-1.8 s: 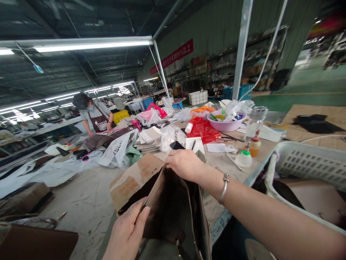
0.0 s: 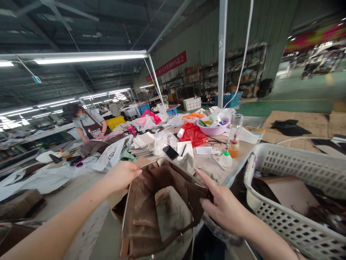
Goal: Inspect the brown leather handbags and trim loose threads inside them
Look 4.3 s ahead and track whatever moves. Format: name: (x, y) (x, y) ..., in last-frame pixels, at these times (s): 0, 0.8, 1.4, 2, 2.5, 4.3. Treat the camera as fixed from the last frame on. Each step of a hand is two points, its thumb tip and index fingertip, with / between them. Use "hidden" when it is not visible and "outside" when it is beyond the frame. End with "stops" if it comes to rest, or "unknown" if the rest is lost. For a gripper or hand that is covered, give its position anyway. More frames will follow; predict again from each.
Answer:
left hand: (142, 171)/(134, 182) (165, 184)/(162, 182) (163, 175)/(157, 180) (162, 174)/(156, 179) (162, 175)/(157, 180) (148, 189)/(158, 170)
right hand: (205, 200)/(195, 170) (187, 188)/(183, 180) (185, 183)/(182, 179) (177, 179)/(174, 177) (177, 179)/(180, 184) (174, 179)/(179, 185)

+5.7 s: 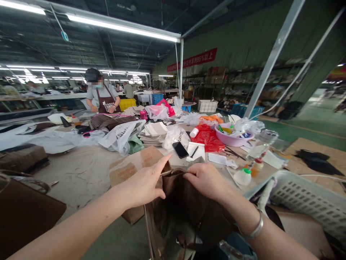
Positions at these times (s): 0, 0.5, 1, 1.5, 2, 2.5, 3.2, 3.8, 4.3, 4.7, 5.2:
brown leather handbag: (181, 215) (178, 224) (179, 228) (177, 227) (179, 224) stops
left hand: (164, 193)/(170, 159) (163, 197)/(176, 169) (177, 185)/(180, 176) (175, 188)/(170, 182) (175, 180)/(170, 182) (175, 179)/(171, 179) (175, 189)/(167, 188) (176, 183)/(165, 188) (173, 186)/(169, 188) (168, 180)/(161, 190) (178, 179)/(175, 185)
right hand: (186, 175)/(189, 182) (191, 184)/(196, 196) (190, 191)/(192, 187) (188, 190)/(193, 193) (190, 186)/(195, 192) (187, 183)/(191, 188) (190, 180)/(193, 187) (189, 179)/(192, 186) (191, 178)/(195, 187) (191, 179)/(194, 187) (190, 178)/(193, 187)

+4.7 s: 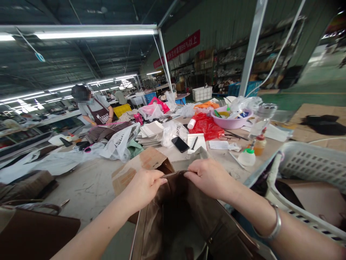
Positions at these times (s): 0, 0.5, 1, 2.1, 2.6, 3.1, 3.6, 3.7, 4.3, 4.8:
brown leather handbag: (181, 220) (181, 219) (180, 218) (174, 216) (178, 220) (176, 229) (181, 233) (181, 233) (182, 227) (182, 230)
grey-green cloth: (198, 155) (198, 155) (198, 155) (203, 172) (199, 169) (182, 184) (182, 183) (182, 181) (194, 179) (187, 188)
left hand: (164, 179)/(160, 190) (175, 176)/(173, 182) (176, 179)/(180, 174) (177, 178)/(180, 180) (179, 176)/(174, 179) (170, 175)/(172, 180) (176, 175)/(176, 178) (178, 174)/(175, 178) (179, 173)/(174, 177) (176, 172)/(173, 175)
right hand: (187, 173)/(193, 180) (186, 172)/(191, 180) (185, 172)/(192, 181) (201, 179)/(196, 165) (199, 154)/(199, 158) (182, 174)/(184, 177) (187, 175)/(186, 179) (188, 174)/(184, 177) (193, 163)/(188, 166) (188, 174)/(192, 180)

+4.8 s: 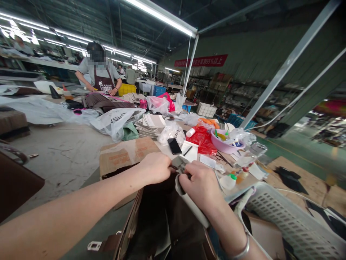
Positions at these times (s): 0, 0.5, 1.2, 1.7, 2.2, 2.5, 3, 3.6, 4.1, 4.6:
brown leather handbag: (162, 224) (165, 218) (162, 220) (166, 216) (160, 221) (164, 218) (162, 222) (161, 230) (161, 229) (157, 231)
grey-green cloth: (185, 188) (205, 192) (181, 174) (202, 190) (182, 185) (192, 193) (193, 178) (175, 166) (195, 206) outside
left hand: (174, 170)/(169, 172) (176, 171)/(168, 173) (171, 169)/(168, 172) (175, 170)/(169, 172) (172, 170)/(168, 172) (175, 169)/(182, 156) (153, 178)/(157, 178) (150, 171)/(152, 175) (149, 168)/(147, 175) (150, 170)/(148, 174)
right hand: (187, 175)/(189, 182) (205, 180)/(203, 179) (182, 170)/(178, 174) (196, 172)/(191, 173) (185, 173)/(183, 179) (193, 180)/(189, 185) (199, 167)/(191, 169) (173, 168)/(172, 172) (192, 191)/(192, 197) (225, 250)/(220, 256)

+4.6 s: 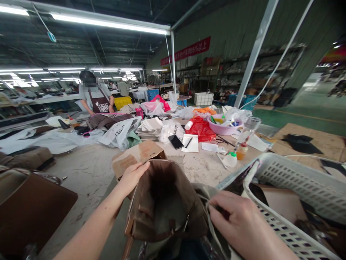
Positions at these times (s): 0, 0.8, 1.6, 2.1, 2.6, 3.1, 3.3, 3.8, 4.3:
brown leather handbag: (165, 206) (164, 199) (163, 200) (174, 195) (174, 193) (174, 192) (173, 194) (171, 195) (170, 196)
grey-green cloth: (212, 208) (193, 171) (207, 152) stops
left hand: (149, 163)/(151, 168) (175, 165)/(178, 167) (177, 162)/(179, 165) (168, 170)/(177, 167) (172, 174)/(184, 164) (175, 169)/(174, 169) (175, 164)/(174, 168) (168, 172)/(179, 160) (161, 170)/(170, 160)
right hand: (212, 203)/(210, 210) (193, 168)/(190, 169) (194, 215)/(195, 173) (208, 169)/(200, 165) (205, 169)/(198, 166) (204, 167)/(198, 164) (205, 173)/(198, 164) (183, 166)/(187, 170) (185, 167)/(190, 171)

